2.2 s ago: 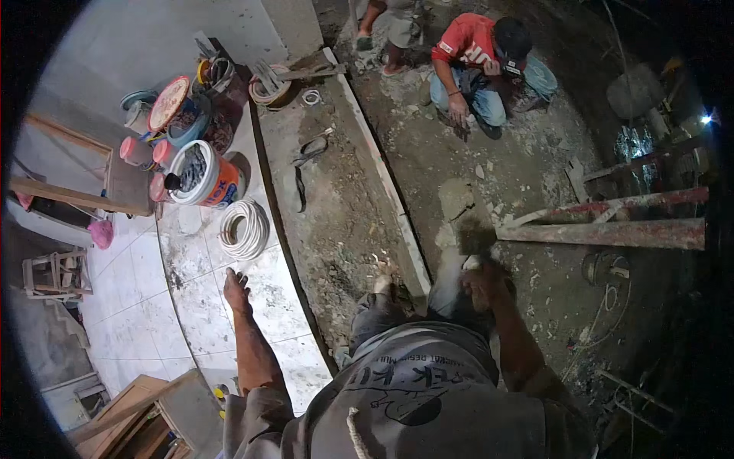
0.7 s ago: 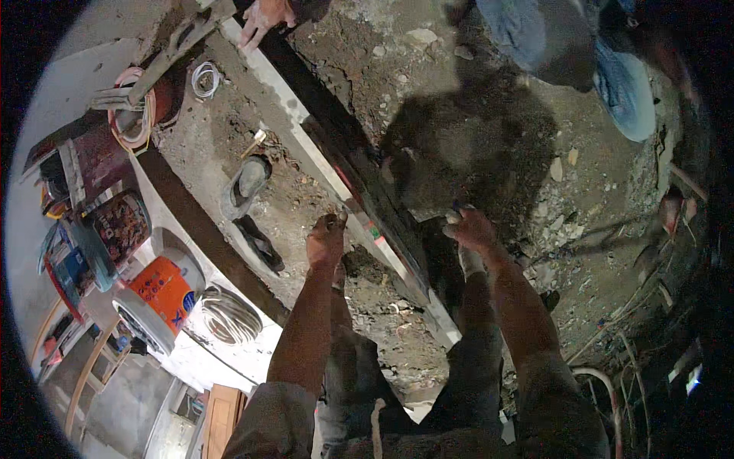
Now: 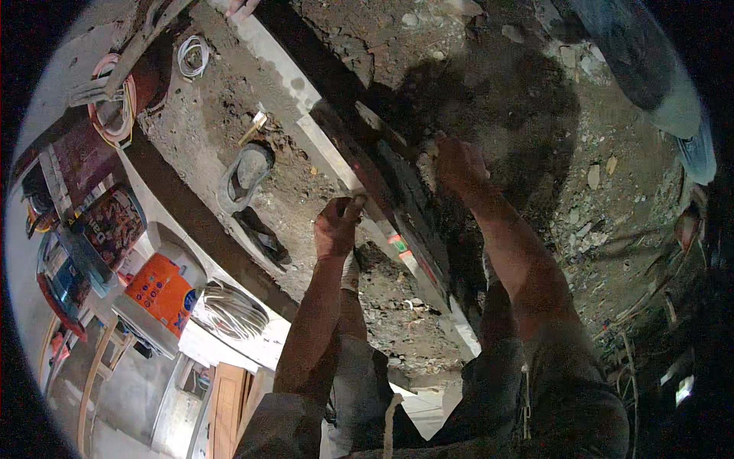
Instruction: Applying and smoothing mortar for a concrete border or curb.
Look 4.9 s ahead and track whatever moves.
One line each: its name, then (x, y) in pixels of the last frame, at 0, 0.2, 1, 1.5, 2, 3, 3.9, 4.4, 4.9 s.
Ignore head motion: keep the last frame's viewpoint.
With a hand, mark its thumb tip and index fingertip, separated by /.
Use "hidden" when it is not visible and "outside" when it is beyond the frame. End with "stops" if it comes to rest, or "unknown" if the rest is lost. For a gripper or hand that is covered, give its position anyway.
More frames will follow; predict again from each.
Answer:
steel trowel with pale handle: (417, 164) (430, 163) (437, 166) (445, 197) (434, 137) (464, 251) (448, 253) (395, 126) (474, 289)
left hand: (354, 199)/(352, 204) (365, 196)/(363, 192) (341, 240)/(351, 235) (341, 265)/(354, 267) (345, 265)/(359, 266) (375, 266)/(386, 266) (352, 285)/(359, 276) (351, 272)/(364, 271) (368, 276)/(382, 270)
right hand: (440, 159)/(447, 148) (448, 151)/(449, 139) (456, 177)/(452, 150) (467, 233)/(464, 205) (455, 179)/(459, 141) (481, 267)/(479, 242) (463, 261)/(463, 237) (424, 147)/(418, 121) (484, 299)/(487, 281)

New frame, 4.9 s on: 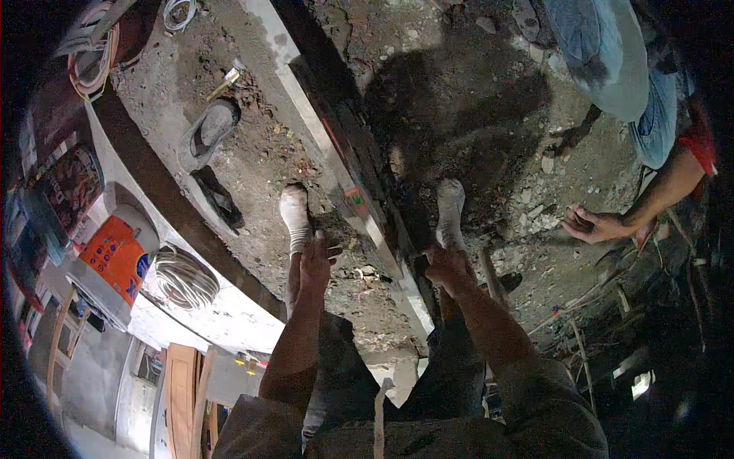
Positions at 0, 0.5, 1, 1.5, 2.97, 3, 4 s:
steel trowel with pale handle: (417, 255) (382, 195) (376, 144) (419, 268) (416, 253) (413, 249) (386, 158)
left hand: (313, 237)/(326, 234) (306, 242)/(317, 239) (294, 234)/(308, 235) (311, 231)/(324, 232) (300, 238)/(312, 237) (300, 237)/(312, 236) (271, 247)/(285, 242)
right hand: (428, 265)/(430, 247) (395, 189)/(395, 194) (393, 167)/(390, 135) (419, 272)/(422, 259) (415, 258)/(420, 258) (414, 256)/(420, 258) (393, 179)/(390, 149)

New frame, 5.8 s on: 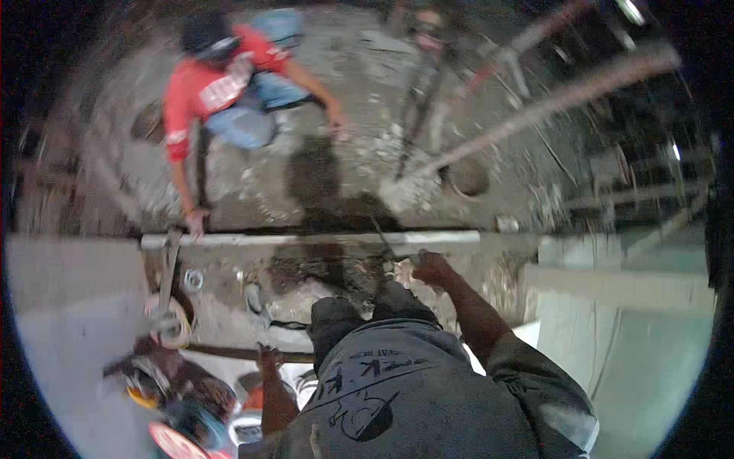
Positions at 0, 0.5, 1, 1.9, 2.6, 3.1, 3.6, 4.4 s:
steel trowel with pale handle: (388, 246) (474, 348) (474, 344) (560, 308) (570, 230) (573, 161) (544, 114) (553, 138)
left hand: (257, 349)/(265, 347) (295, 257)/(302, 255) (301, 254)/(300, 263) (462, 212)/(460, 208) (472, 178)/(468, 170) (496, 169)/(487, 173) (575, 224)/(573, 228) (583, 224)/(578, 223)
right hand: (412, 276)/(417, 266) (474, 353)/(471, 351) (478, 352)/(478, 349) (559, 318)/(560, 319) (575, 246)/(575, 243) (580, 169)/(580, 168) (554, 114)/(549, 117) (560, 140)/(552, 139)

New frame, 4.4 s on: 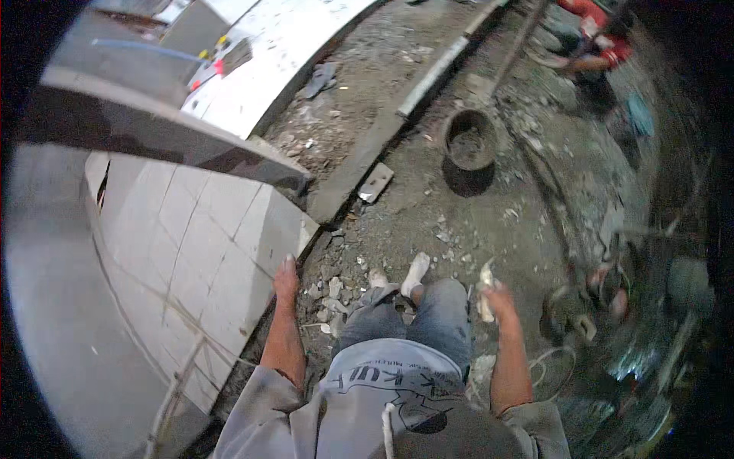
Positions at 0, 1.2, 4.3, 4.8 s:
steel trowel with pale handle: (486, 275) (394, 180) (428, 180) (428, 180)
broken brick with pale face: (375, 182) (375, 182) (348, 229) (355, 229)
left hand: (289, 263)/(293, 267) (222, 141)/(221, 129) unknown
right hand: (477, 290)/(480, 285) (410, 186)/(413, 183) (359, 223)/(365, 215) (353, 223)/(355, 211)

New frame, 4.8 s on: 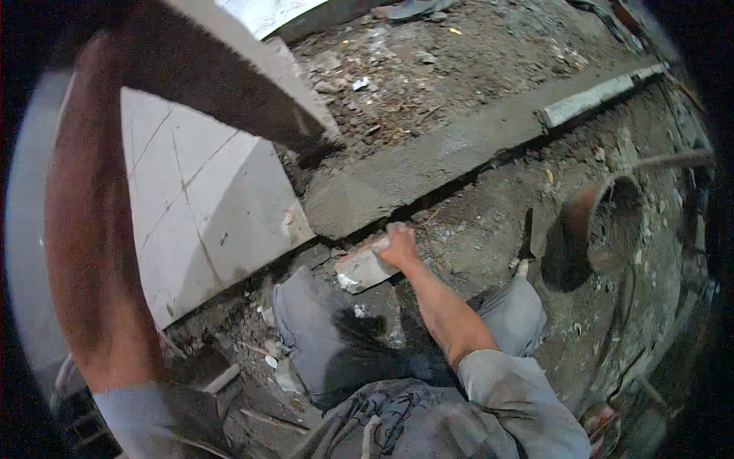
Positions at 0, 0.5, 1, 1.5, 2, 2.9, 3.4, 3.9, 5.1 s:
right hand: (368, 249)/(380, 227) (397, 249)/(406, 232) (414, 289)/(422, 283) (459, 249)/(466, 242) (471, 238)/(482, 233) (483, 189)/(508, 185) (484, 189)/(507, 185) (481, 191)/(504, 184) (479, 194)/(505, 185)

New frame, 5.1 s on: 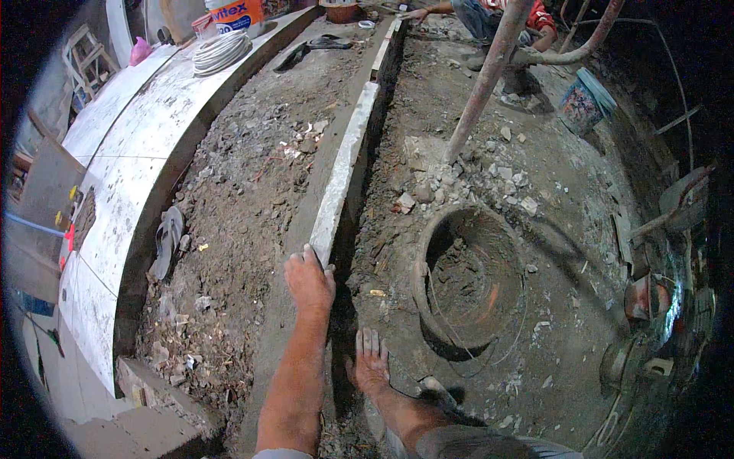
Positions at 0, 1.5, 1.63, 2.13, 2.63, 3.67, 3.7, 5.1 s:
long metal straightedge: (362, 117) (361, 118) (361, 118) (363, 119) (358, 124) (357, 137) (357, 137) (332, 186)
left hand: (328, 269)/(304, 248) (324, 270)/(303, 248) (323, 270)/(302, 248) (325, 267)/(303, 246) (326, 269)/(304, 254) (324, 270)/(304, 259) (324, 271)/(304, 259) (293, 354)/(269, 342)

